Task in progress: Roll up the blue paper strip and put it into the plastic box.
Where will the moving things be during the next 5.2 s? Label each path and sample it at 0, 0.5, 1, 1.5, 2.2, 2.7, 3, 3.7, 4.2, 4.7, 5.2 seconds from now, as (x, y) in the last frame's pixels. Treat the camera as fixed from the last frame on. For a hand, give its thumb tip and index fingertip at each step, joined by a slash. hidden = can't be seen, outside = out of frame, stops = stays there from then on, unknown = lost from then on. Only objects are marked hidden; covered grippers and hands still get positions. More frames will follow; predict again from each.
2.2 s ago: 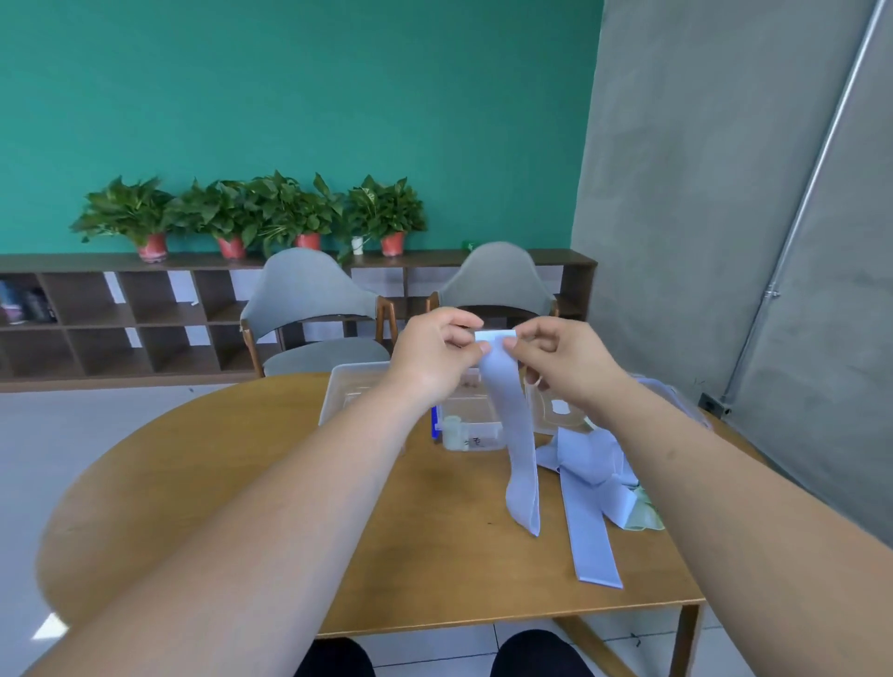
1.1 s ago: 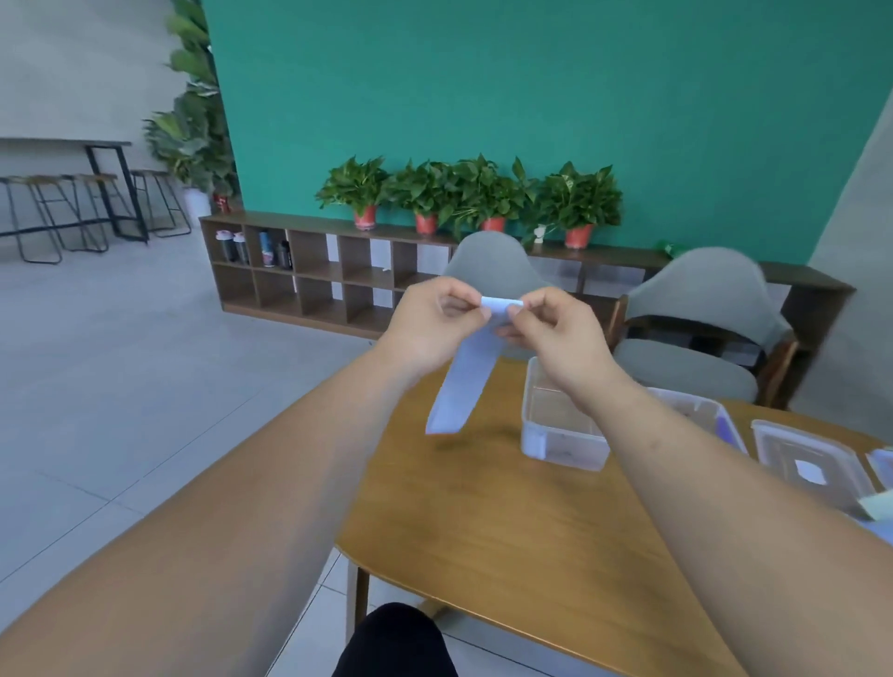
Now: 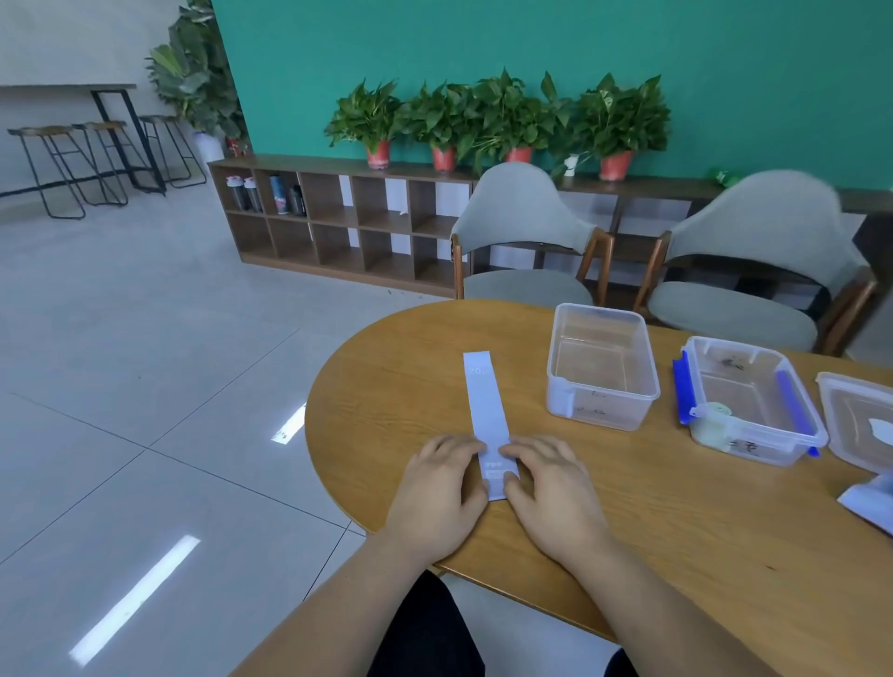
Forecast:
left hand: (486, 478)/(486, 442) (504, 503)/(495, 452) (487, 496)/(490, 487) (482, 494)/(486, 484) (484, 488)/(486, 481) (482, 485)/(484, 483) (485, 490)/(486, 483) (481, 488)/(481, 490) (482, 483)/(482, 481) stops
right hand: (509, 473)/(502, 448) (518, 485)/(508, 463) (518, 492)/(510, 482) (513, 498)/(511, 492) (517, 493)/(513, 474) (517, 489)/(515, 484) (515, 495)/(514, 484) (515, 487)/(515, 488) (515, 486)/(515, 481) stops

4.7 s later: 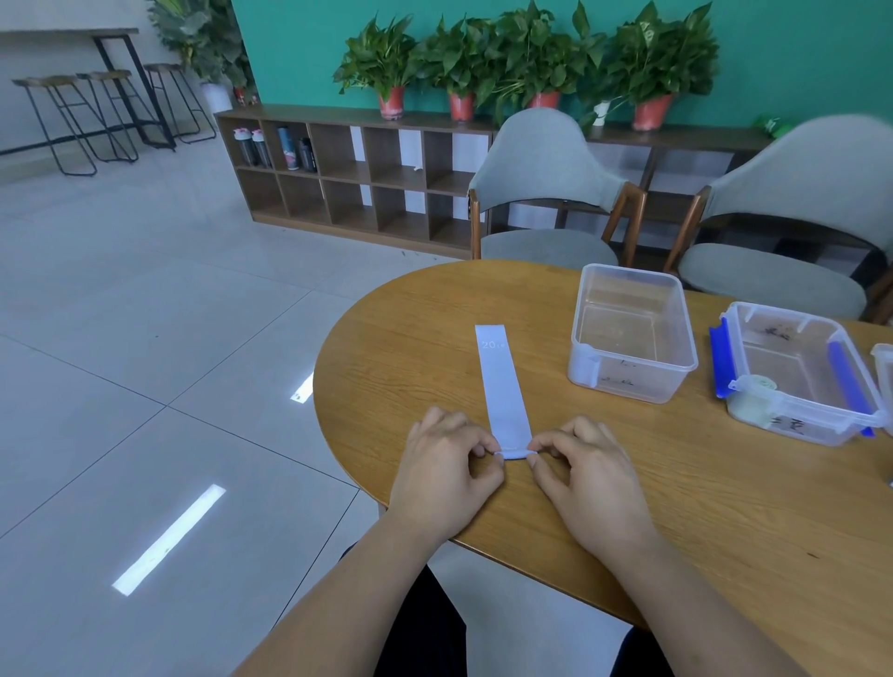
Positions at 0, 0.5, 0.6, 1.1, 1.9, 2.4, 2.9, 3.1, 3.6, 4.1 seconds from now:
left hand: (498, 456)/(498, 454) (498, 453)/(498, 450) (497, 453)/(497, 451) (499, 452)/(501, 445) (499, 450)/(501, 439) (502, 447)/(500, 442) (504, 448)/(503, 440) (501, 438)/(505, 436) (499, 437)/(502, 430) (495, 444)/(500, 426)

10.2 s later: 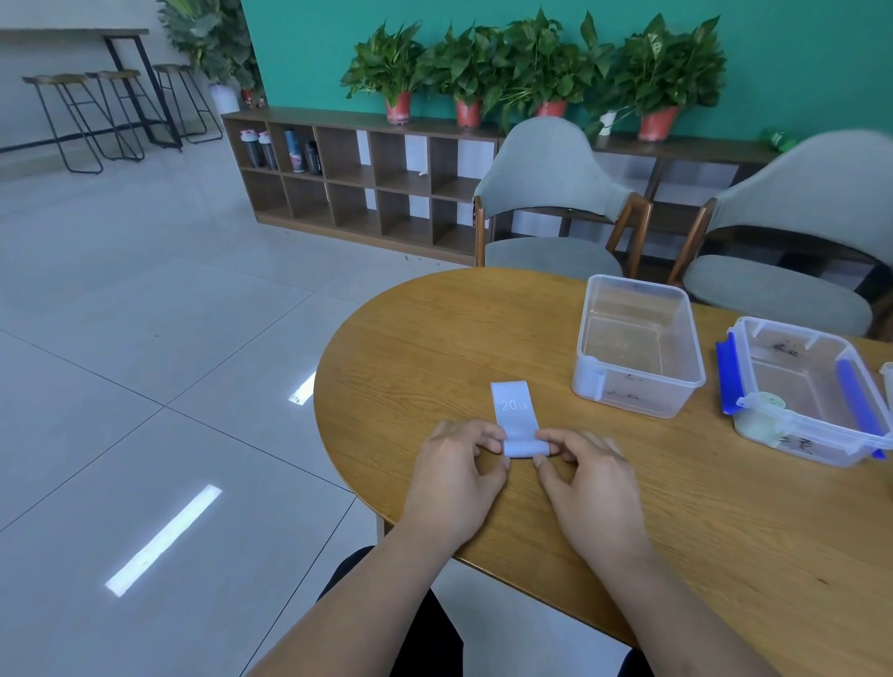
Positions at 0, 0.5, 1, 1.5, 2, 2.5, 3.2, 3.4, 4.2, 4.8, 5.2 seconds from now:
light blue paper strip: (518, 422) (519, 423) (521, 426) (521, 430) (521, 432) (523, 435) (522, 441) (523, 441) (517, 448) (527, 446) (524, 447)
left hand: (505, 457)/(507, 434) (507, 458)/(505, 430) (508, 457)/(509, 435) (509, 456)/(509, 438) (507, 455)/(509, 436) (507, 452)/(509, 434) (506, 449)/(509, 435) (507, 453)/(509, 432) (511, 455)/(509, 425) (519, 457)/(519, 416) (507, 461)/(516, 423)

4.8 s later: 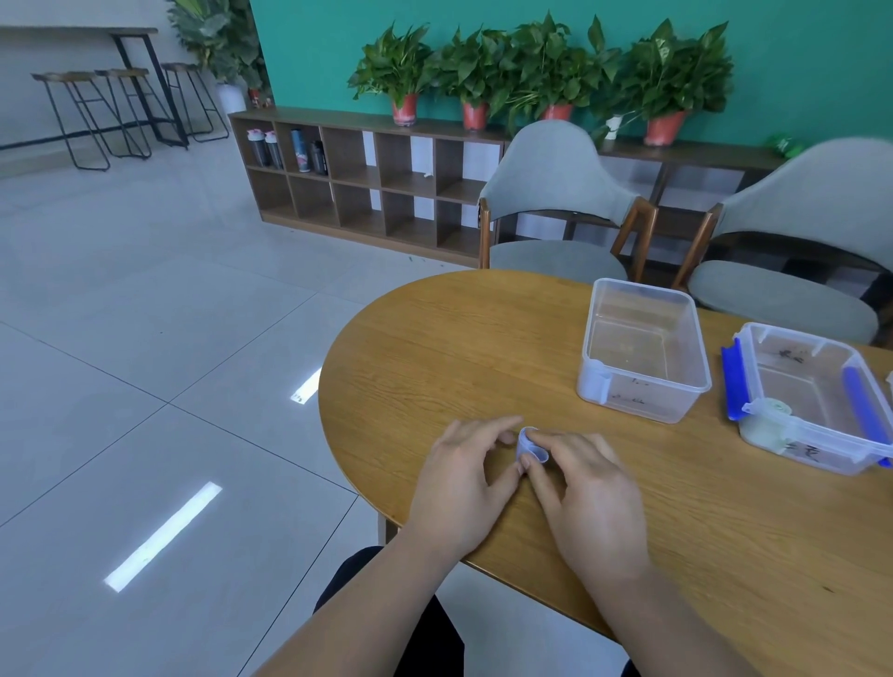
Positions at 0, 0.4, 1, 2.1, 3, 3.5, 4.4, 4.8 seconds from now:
light blue paper strip: (532, 448) (529, 449) (532, 453) (537, 455) (540, 450) (552, 444) (669, 421) (684, 390)
left hand: (523, 460)/(524, 418) (511, 463)/(521, 425) (514, 464)/(531, 434) (542, 486)/(540, 420) (543, 480)/(533, 407) (553, 473)/(542, 401) (655, 435)/(669, 407) (669, 400)/(672, 376)
right hand: (531, 463)/(534, 442) (527, 467)/(537, 434) (531, 467)/(544, 456) (545, 455)/(541, 431) (553, 448)/(561, 421) (575, 441)/(579, 425) (676, 432)/(678, 391) (712, 396)/(699, 359)

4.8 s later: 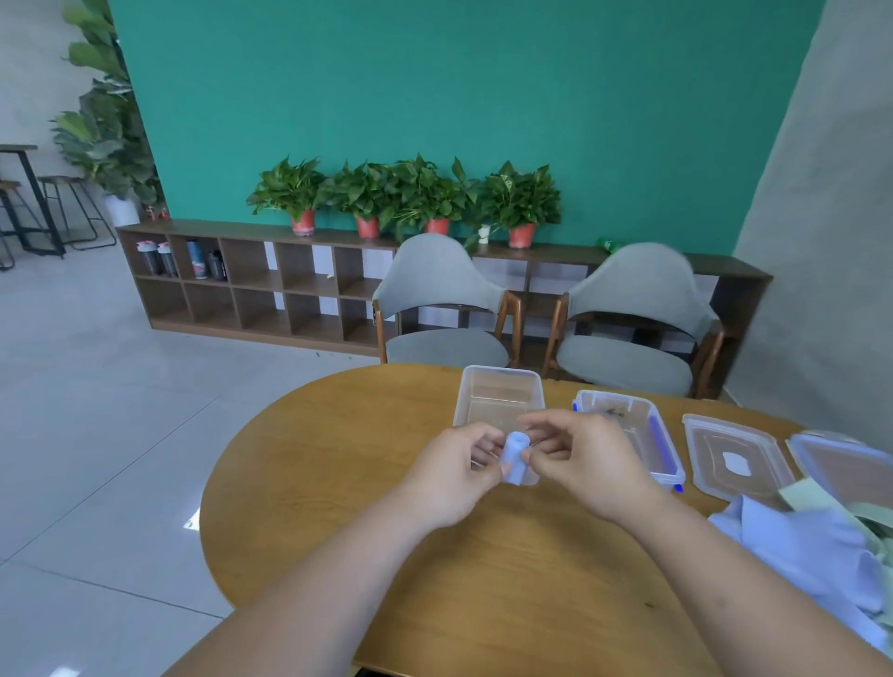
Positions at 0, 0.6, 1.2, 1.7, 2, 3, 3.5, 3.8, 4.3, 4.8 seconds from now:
light blue paper strip: (515, 456) (502, 431) (488, 450) (487, 458) (488, 459) (490, 459) (485, 462) stops
left hand: (507, 466)/(508, 445) (463, 453)/(480, 412) (459, 448)/(470, 439) (460, 446)/(468, 445) (462, 445)/(469, 442) (461, 445)/(472, 430) (454, 444)/(466, 437) (455, 445)/(468, 432) (452, 444)/(468, 423) (494, 436)/(508, 404)
right hand: (532, 458)/(519, 430) (516, 426)/(499, 417) (502, 444)/(486, 440) (499, 444)/(482, 442) (496, 445)/(477, 439) (491, 433)/(483, 441) (488, 442)/(478, 444) (488, 442)/(478, 444) (493, 434)/(484, 440) (532, 414)/(524, 420)

